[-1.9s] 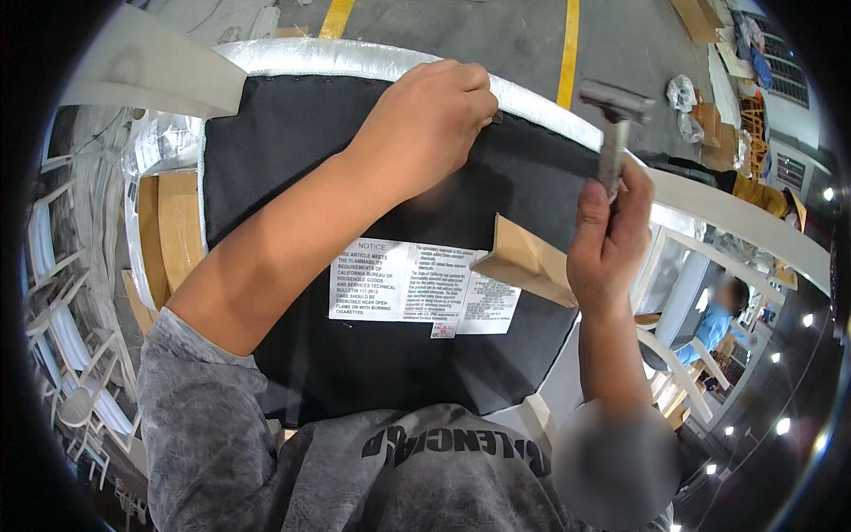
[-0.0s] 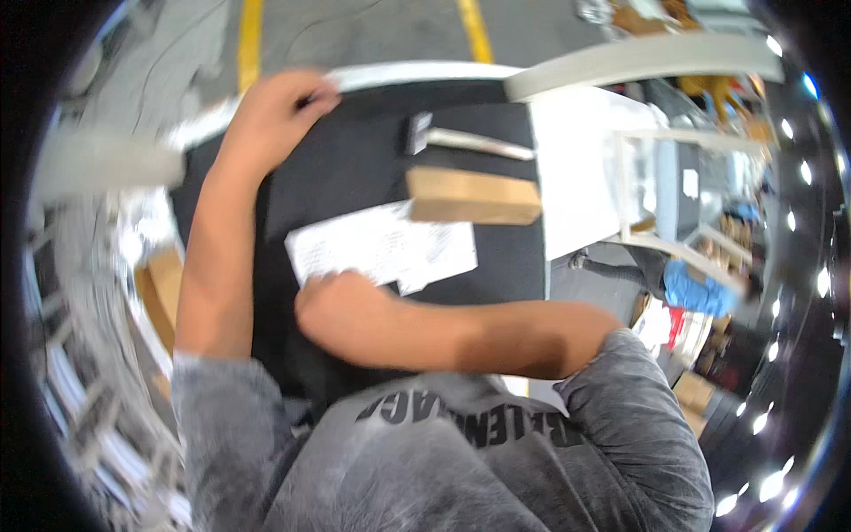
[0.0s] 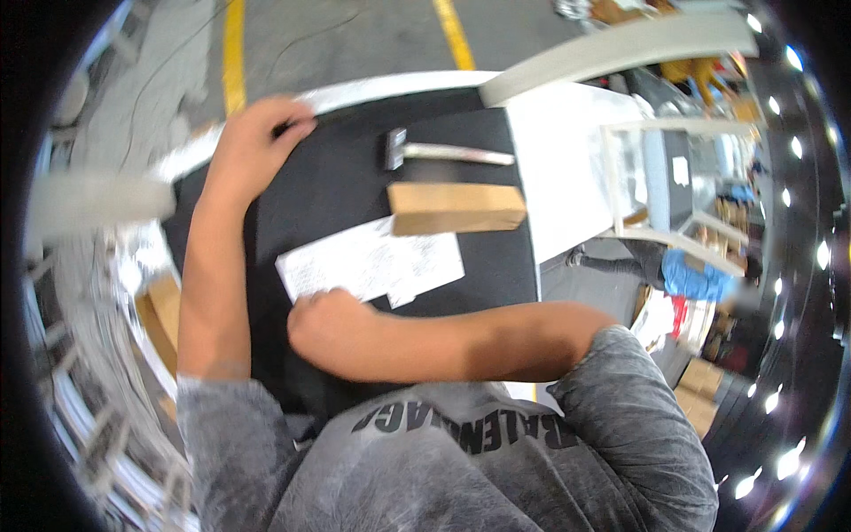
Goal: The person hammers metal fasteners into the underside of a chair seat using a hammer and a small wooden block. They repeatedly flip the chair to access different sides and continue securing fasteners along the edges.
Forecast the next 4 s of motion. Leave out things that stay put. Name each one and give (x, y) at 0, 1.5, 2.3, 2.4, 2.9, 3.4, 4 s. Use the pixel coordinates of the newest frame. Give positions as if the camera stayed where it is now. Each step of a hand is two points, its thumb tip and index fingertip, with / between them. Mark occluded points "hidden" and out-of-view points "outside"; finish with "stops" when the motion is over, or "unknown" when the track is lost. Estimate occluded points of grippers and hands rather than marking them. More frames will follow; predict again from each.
left hand: (302, 128)/(304, 109) (311, 131)/(310, 114) (313, 122)/(310, 120) (313, 121)/(310, 119) (316, 124)/(312, 124) (318, 121)/(320, 119) (320, 117)/(320, 115)
right hand: (315, 336)/(315, 324) (368, 157)/(365, 144) (364, 177)/(361, 159) (365, 186)/(360, 168) (364, 181)/(360, 163) (338, 116)/(340, 114) (334, 113)/(338, 107)

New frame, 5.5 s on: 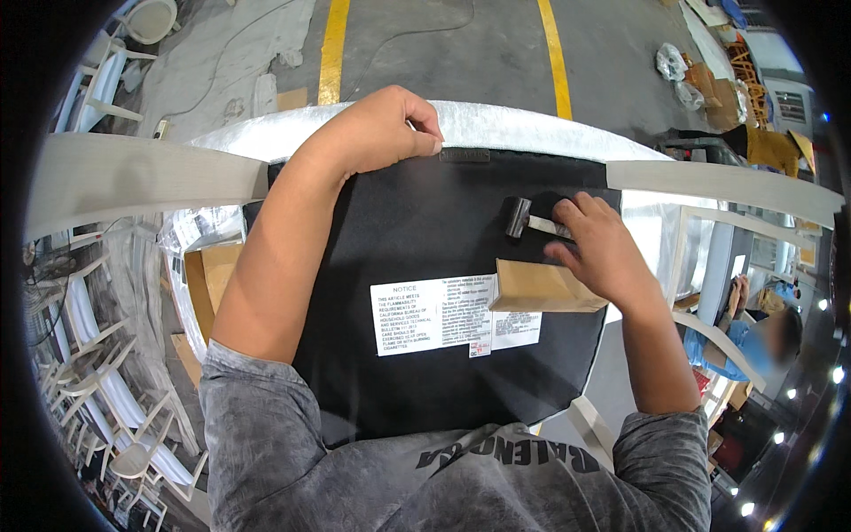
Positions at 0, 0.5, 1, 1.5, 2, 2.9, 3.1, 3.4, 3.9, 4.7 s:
hammer with wooden handle: (543, 225) (488, 165) (485, 162) (523, 157) (508, 160) (504, 154) (480, 165) (484, 166) (486, 164) (539, 174)
small dark metal nameplate: (464, 156) (452, 158) (443, 158) (446, 158) (446, 158) (446, 158) (446, 158) (446, 158) (446, 158) (481, 156)
left hand: (436, 148)/(432, 148) (436, 150)/(431, 147) (440, 147)/(437, 146) (428, 144)/(433, 138) (427, 142)/(435, 132) (436, 143)/(435, 138) (427, 143)/(434, 133) (424, 141)/(431, 132) (422, 143)/(427, 135) (457, 152)/(444, 148)
right hand: (556, 241)/(562, 213) (506, 194)/(505, 165) (502, 189)/(500, 157) (525, 191)/(530, 158) (522, 188)/(526, 167) (517, 182)/(519, 172) (504, 185)/(509, 175) (504, 188)/(511, 180) (500, 192)/(505, 174) (544, 198)/(547, 186)

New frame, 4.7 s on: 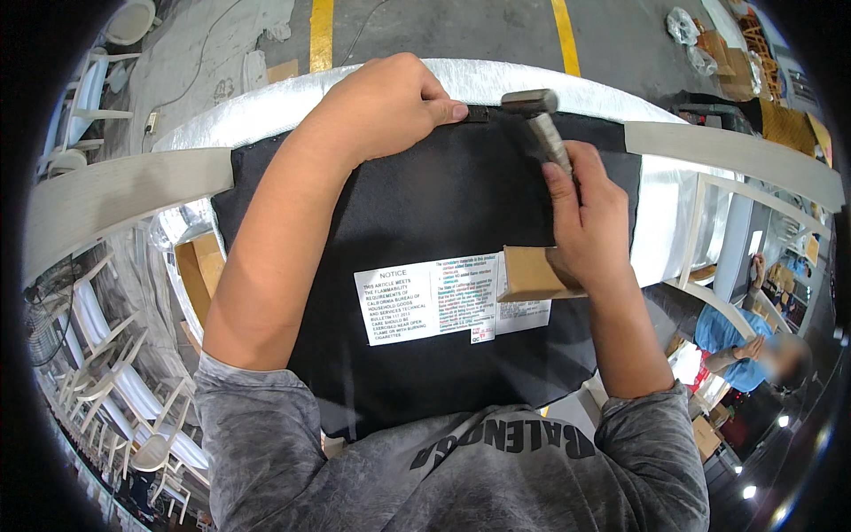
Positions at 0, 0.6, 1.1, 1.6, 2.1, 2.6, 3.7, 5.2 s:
hammer with wooden handle: (548, 136) (532, 182) (543, 199) (543, 199) (543, 199) (543, 199) (553, 136) (542, 136)
small dark metal nameplate: (475, 114) (467, 116) (464, 116) (464, 116) (441, 122) (433, 122) (458, 117) (451, 121)
left hand: (451, 112)/(437, 108) (455, 110)/(439, 113) (462, 106)/(444, 105) (465, 108)/(448, 105) (458, 109)/(433, 117) (458, 110)/(435, 118) (462, 105)/(443, 108) (464, 112)/(447, 126)
right hand: (554, 164)/(558, 150) (548, 208)/(562, 194) (501, 111)/(504, 101) (507, 115)/(512, 103) (502, 114)/(511, 102) (501, 114)/(506, 101) (561, 166)/(564, 133) (551, 166)/(553, 135)

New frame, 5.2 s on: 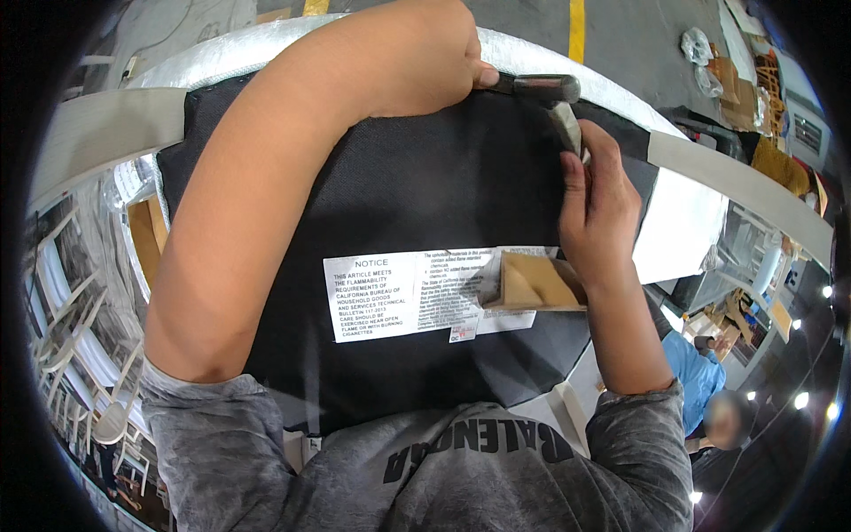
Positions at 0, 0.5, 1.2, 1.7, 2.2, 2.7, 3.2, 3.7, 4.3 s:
hammer with wooden handle: (565, 125) (655, 151) (545, 141) (535, 163) (550, 148) (604, 190) (636, 166) (560, 135) (608, 156)
left hand: (489, 79)/(462, 93) (494, 78)/(469, 89) (499, 73)/(465, 94) (484, 73)/(468, 60) (480, 98)/(469, 74) (474, 85)/(458, 76) (480, 79)/(468, 72) (482, 76)/(467, 70) (490, 76)/(456, 83)
right hand: (567, 160)/(576, 126) (617, 180)/(642, 146) (588, 165)/(568, 129) (582, 169)/(561, 131) (566, 173)/(571, 144) (580, 185)/(596, 154) (606, 183)/(621, 158) (545, 157)/(528, 174) (546, 176)/(563, 174)

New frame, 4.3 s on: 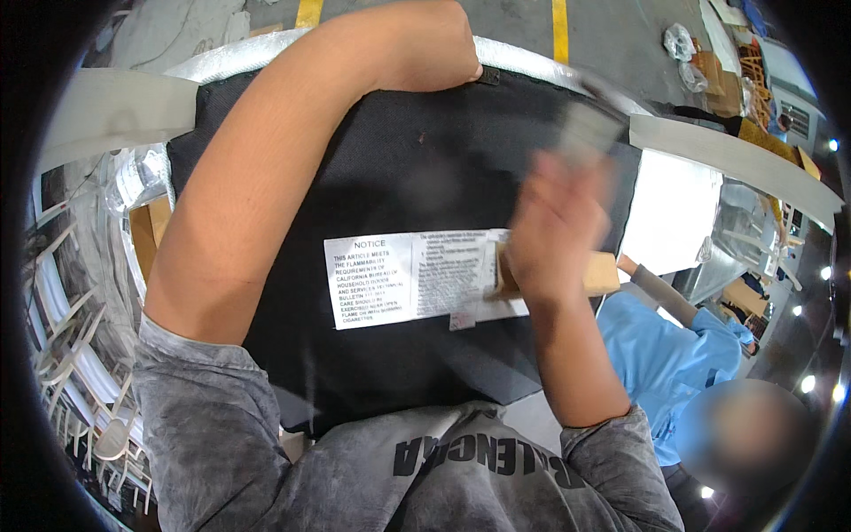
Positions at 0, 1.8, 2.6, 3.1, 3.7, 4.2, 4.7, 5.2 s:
hammer with wooden handle: (586, 133) (528, 166) (490, 54) (499, 46) (506, 160) (496, 179) stops
small dark metal nameplate: (488, 76) (463, 76) stops
left hand: (472, 70)/(442, 80) (425, 67)/(432, 65) (404, 67)/(406, 55) (406, 68)/(406, 53) (435, 63)/(411, 61) (425, 58)/(415, 55) (421, 54)/(409, 58) (428, 37)/(423, 41)
right hand: (530, 158)/(547, 156) (553, 181)/(558, 156) (528, 80)/(529, 70) (535, 71)/(535, 62) (540, 178)/(545, 152) (453, 69)/(453, 58) (455, 78)/(454, 59) (475, 61)/(476, 48)

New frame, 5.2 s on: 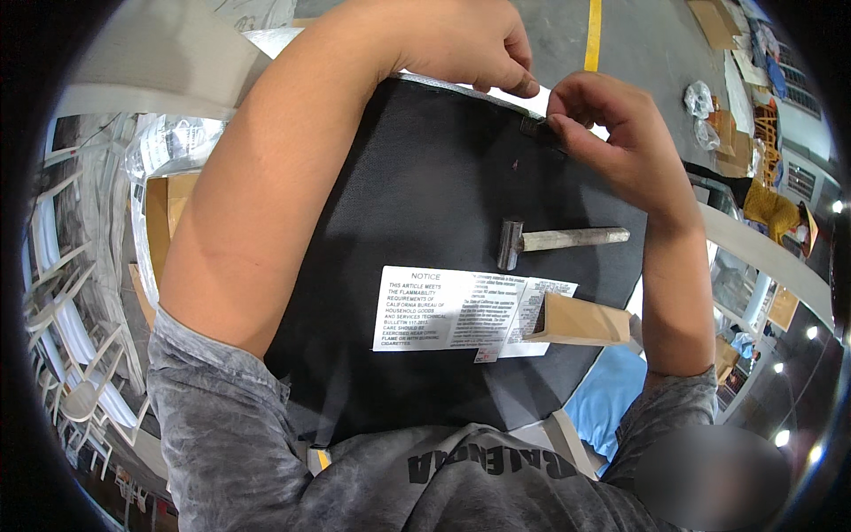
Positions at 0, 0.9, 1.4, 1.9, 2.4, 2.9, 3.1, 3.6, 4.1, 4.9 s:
hammer with wooden handle: (560, 239) (560, 239) (560, 239) (560, 239) (560, 239) (560, 239) (560, 239) (560, 239) (560, 239) (584, 166)
left hand: (527, 93)/(510, 90) (504, 111)/(503, 99) (503, 112)/(499, 99) (494, 120)/(497, 106) (506, 117)/(503, 104) (514, 117)/(506, 108) (521, 119)/(508, 114) (523, 119)/(505, 114) (514, 117)/(508, 108) (502, 114)/(499, 98)
right hand: (556, 124)/(558, 112) (609, 136)/(612, 133) (562, 238)/(569, 225) (545, 282)/(555, 260) (548, 134)/(559, 125) (538, 129)/(544, 117) (539, 126)/(543, 114) (535, 122)/(537, 113) (577, 242)/(588, 206) (585, 211)/(591, 183)

